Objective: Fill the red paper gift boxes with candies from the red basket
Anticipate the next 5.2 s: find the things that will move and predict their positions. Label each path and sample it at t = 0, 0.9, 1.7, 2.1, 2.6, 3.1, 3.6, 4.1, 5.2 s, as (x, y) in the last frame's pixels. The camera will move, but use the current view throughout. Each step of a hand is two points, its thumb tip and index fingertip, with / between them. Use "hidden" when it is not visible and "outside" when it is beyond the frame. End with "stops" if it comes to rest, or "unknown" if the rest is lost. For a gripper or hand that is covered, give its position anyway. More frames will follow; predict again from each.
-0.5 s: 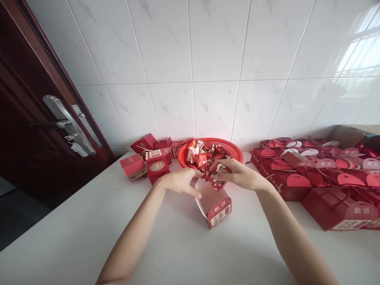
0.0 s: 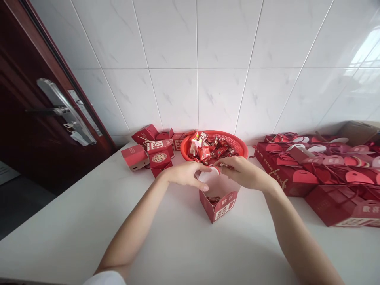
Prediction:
red paper gift box: (218, 199) (218, 199) (219, 202) (220, 202) (221, 203) (220, 203) (220, 204) (219, 205) (245, 211)
left hand: (209, 191)/(214, 171) (212, 185)/(213, 170) (219, 184)/(218, 174) (219, 185)/(218, 178) (221, 194)/(223, 176) (219, 192)/(223, 168) (221, 195)/(217, 186) unknown
right hand: (220, 167)/(217, 174) (228, 187)/(219, 177) (234, 199)/(237, 206) (237, 197)/(232, 182) (238, 195)/(230, 186) (235, 199)/(226, 189) (230, 200)/(226, 189) (223, 196)/(225, 182) (234, 215)/(244, 202)

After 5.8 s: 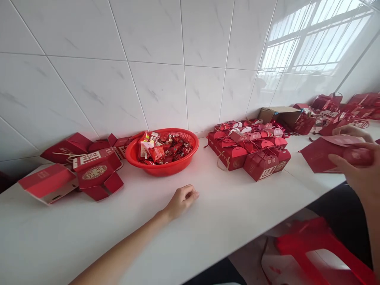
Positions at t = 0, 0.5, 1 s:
red paper gift box: (332, 154) (285, 156) hidden
left hand: (199, 193)/(190, 200) (201, 197)/(190, 202) (202, 201)/(193, 205)
right hand: (320, 149)/(347, 147) (282, 143)/(287, 148) (262, 141)/(263, 137)

